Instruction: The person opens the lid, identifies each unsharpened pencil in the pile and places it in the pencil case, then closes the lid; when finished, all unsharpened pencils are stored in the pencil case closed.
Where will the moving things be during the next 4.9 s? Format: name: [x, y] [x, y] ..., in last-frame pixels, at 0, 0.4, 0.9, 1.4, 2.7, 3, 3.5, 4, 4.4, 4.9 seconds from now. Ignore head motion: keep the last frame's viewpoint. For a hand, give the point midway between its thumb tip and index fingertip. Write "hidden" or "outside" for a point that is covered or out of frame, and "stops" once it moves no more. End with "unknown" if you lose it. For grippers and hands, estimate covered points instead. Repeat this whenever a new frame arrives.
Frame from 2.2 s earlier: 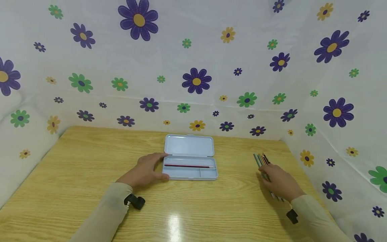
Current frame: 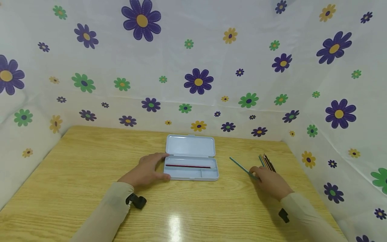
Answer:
teal pencil: [248, 172] [245, 173] [245, 172] [245, 172] [244, 165] [240, 162] [221, 157] [199, 157] [192, 159] [188, 159]
right hand: [251, 175] [249, 174] [248, 174] [249, 175] [248, 168] [244, 165] [227, 160] [208, 159] [200, 160] [197, 163]

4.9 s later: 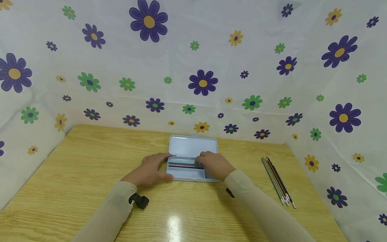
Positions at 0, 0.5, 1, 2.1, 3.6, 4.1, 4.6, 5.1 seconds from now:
teal pencil: [272, 180] [272, 180] [272, 180] [272, 180] [265, 177] [257, 176] [258, 176] [254, 175]
right hand: [200, 164] [199, 164] [201, 163] [254, 172] [264, 181] [257, 179] [257, 179] [255, 177]

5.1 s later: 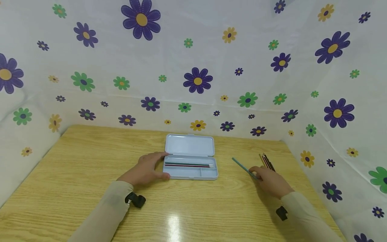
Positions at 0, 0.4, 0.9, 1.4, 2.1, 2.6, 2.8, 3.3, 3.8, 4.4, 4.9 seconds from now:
teal pencil: [250, 172] [247, 173] [245, 171] [244, 172] [242, 169] [240, 166] [239, 164] [229, 160] [204, 156] [190, 157] [189, 157]
right hand: [252, 174] [248, 174] [245, 171] [245, 171] [243, 170] [241, 168] [241, 167] [233, 162] [211, 159] [199, 158] [197, 158]

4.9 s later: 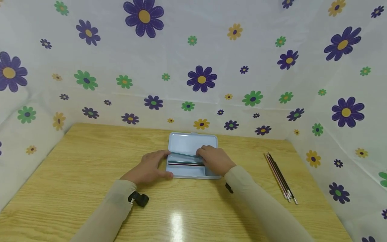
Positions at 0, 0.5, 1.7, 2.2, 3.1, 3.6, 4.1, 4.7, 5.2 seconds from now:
yellow pencil: [274, 175] [274, 175] [274, 175] [274, 175] [274, 175] [274, 175] [274, 175] [270, 172] [259, 173]
right hand: [201, 157] [200, 159] [202, 161] [213, 165] [226, 167] [258, 169] [268, 174] [266, 173] [257, 174]

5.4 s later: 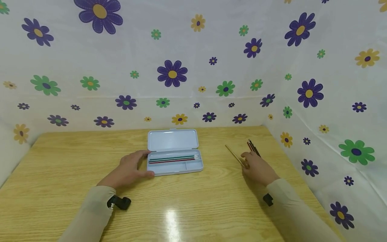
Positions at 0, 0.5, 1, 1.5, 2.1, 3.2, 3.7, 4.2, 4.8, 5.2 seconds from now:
yellow pencil: [240, 161] [237, 161] [224, 160] [222, 160] [219, 151] [177, 154] [175, 154] stops
right hand: [241, 161] [239, 164] [229, 161] [226, 161] [223, 154] [186, 153] [186, 153] [181, 153] [186, 151] [198, 158]

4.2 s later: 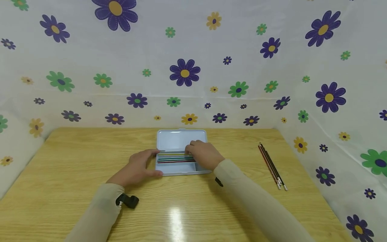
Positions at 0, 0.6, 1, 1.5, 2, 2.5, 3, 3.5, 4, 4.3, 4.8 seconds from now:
red pencil: [268, 167] [268, 167] [268, 167] [268, 167] [268, 167] [268, 167] [268, 167] [263, 164] [257, 164] [257, 164] [251, 164]
right hand: [190, 153] [195, 152] [207, 160] [198, 160] [200, 161] [253, 161] [270, 169] [263, 168] [258, 168] [259, 168] [254, 167]

